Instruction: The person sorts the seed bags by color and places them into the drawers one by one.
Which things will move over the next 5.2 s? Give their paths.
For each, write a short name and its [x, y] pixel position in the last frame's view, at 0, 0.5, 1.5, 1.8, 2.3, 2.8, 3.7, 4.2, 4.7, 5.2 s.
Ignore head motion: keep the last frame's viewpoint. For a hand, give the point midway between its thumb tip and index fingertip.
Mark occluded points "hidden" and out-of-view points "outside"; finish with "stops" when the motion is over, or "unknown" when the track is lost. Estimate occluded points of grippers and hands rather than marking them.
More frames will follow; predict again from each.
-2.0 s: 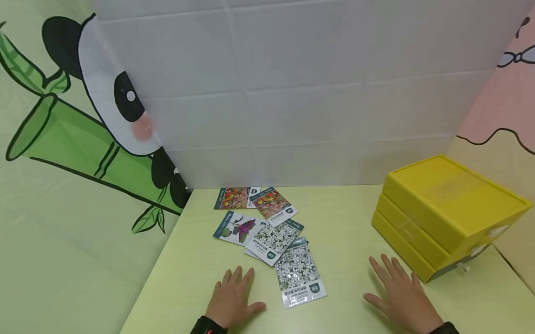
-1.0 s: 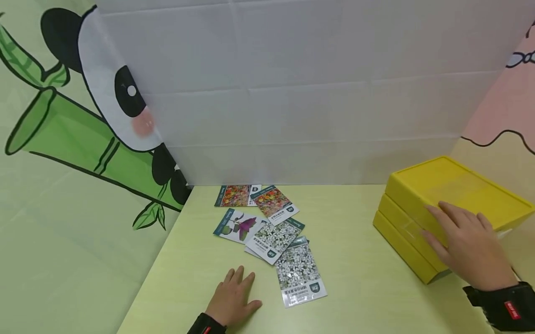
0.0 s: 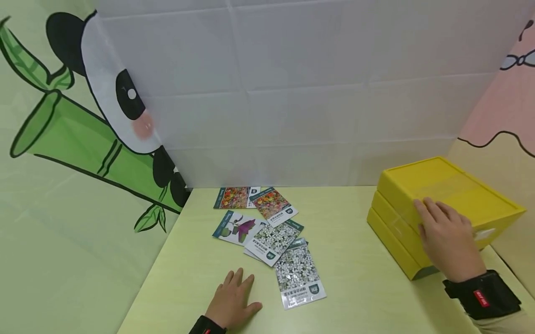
yellow drawer box: [436, 215] [421, 213] [391, 207] [387, 208] [387, 208] [387, 208] [369, 199] [351, 190] [342, 184] [342, 183]
yellow drawer with white tab: [483, 235] [457, 234] [403, 228] [393, 226] [393, 226] [396, 226] [376, 215] [356, 203] [347, 194] [346, 193]
left hand: [250, 289] [251, 289] [251, 291] [264, 277] [326, 228] [362, 215] [342, 201] [325, 191] [318, 184] [317, 182]
right hand: [408, 214] [383, 208] [334, 200] [373, 193] [398, 203] [402, 202] [379, 192] [357, 181] [349, 174] [348, 172]

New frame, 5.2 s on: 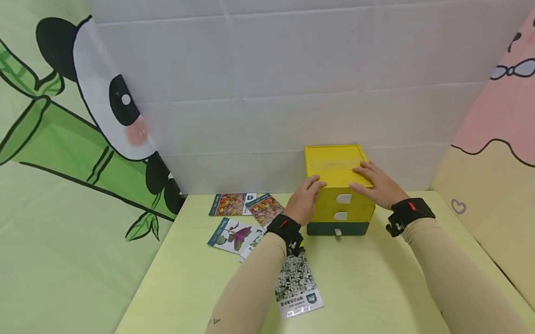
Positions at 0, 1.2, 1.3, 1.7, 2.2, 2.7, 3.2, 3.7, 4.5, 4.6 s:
left hand: [314, 188] [314, 197] [321, 207] [334, 213] [334, 206] [335, 202] stops

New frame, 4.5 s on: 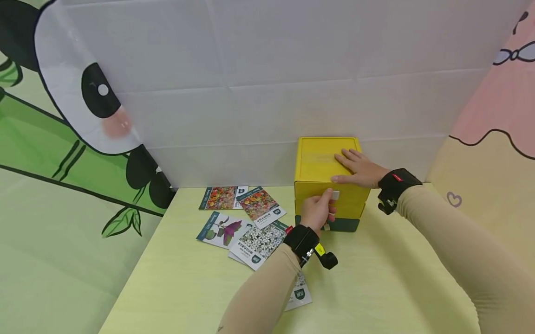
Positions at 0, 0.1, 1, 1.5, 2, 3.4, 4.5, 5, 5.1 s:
yellow drawer with white tab: [332, 194] [332, 194] [333, 200] [334, 206] [335, 211] [337, 217] stops
left hand: [325, 196] [326, 196] [326, 208] [327, 220] [327, 231] [332, 247] [322, 260] [270, 247] [259, 244]

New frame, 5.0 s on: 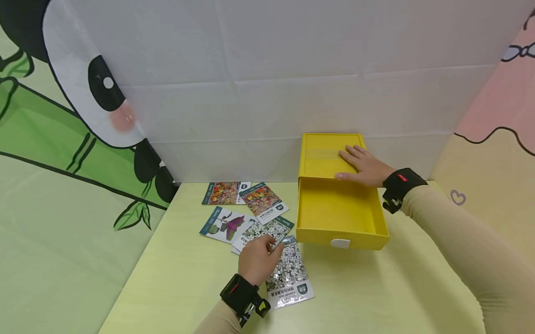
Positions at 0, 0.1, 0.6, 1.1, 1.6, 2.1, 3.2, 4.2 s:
white flower seed packet: [267, 231] [267, 231] [264, 237] [262, 239] [256, 242] [247, 248] [230, 252] [226, 245]
left hand: [272, 243] [261, 240] [236, 240] [235, 242] [229, 251] [224, 255] [204, 250] [194, 245]

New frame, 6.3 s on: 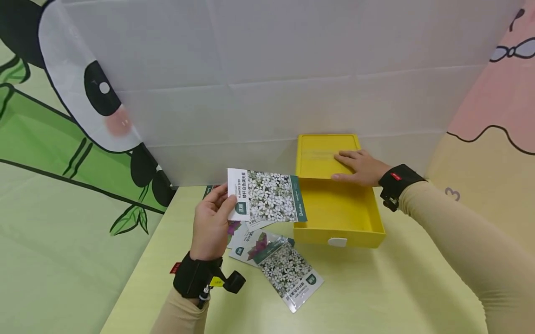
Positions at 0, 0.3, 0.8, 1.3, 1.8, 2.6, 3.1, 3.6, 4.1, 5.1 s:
white flower seed packet: [267, 196] [273, 197] [288, 201] [301, 205] [310, 208] [325, 212] [333, 216] stops
left hand: [225, 189] [236, 187] [254, 188] [266, 190] [274, 194] [285, 204] [289, 205] [277, 204] [267, 221] [265, 250]

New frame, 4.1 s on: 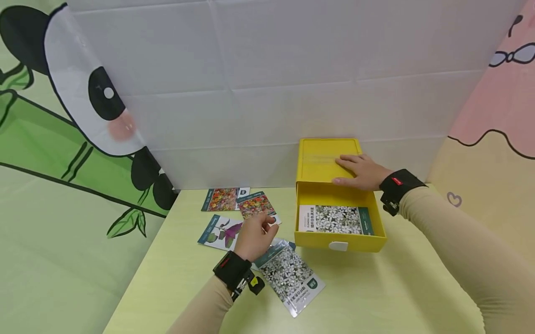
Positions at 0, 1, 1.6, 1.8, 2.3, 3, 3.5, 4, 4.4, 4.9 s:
white flower seed packet: [290, 277] [292, 276] [290, 275] [290, 275] [289, 274] [289, 273] [285, 269] [276, 265] [266, 256] [254, 239]
left hand: [269, 224] [267, 253] [267, 251] [267, 252] [266, 251] [258, 249] [253, 248] [245, 243] [235, 236] [222, 221]

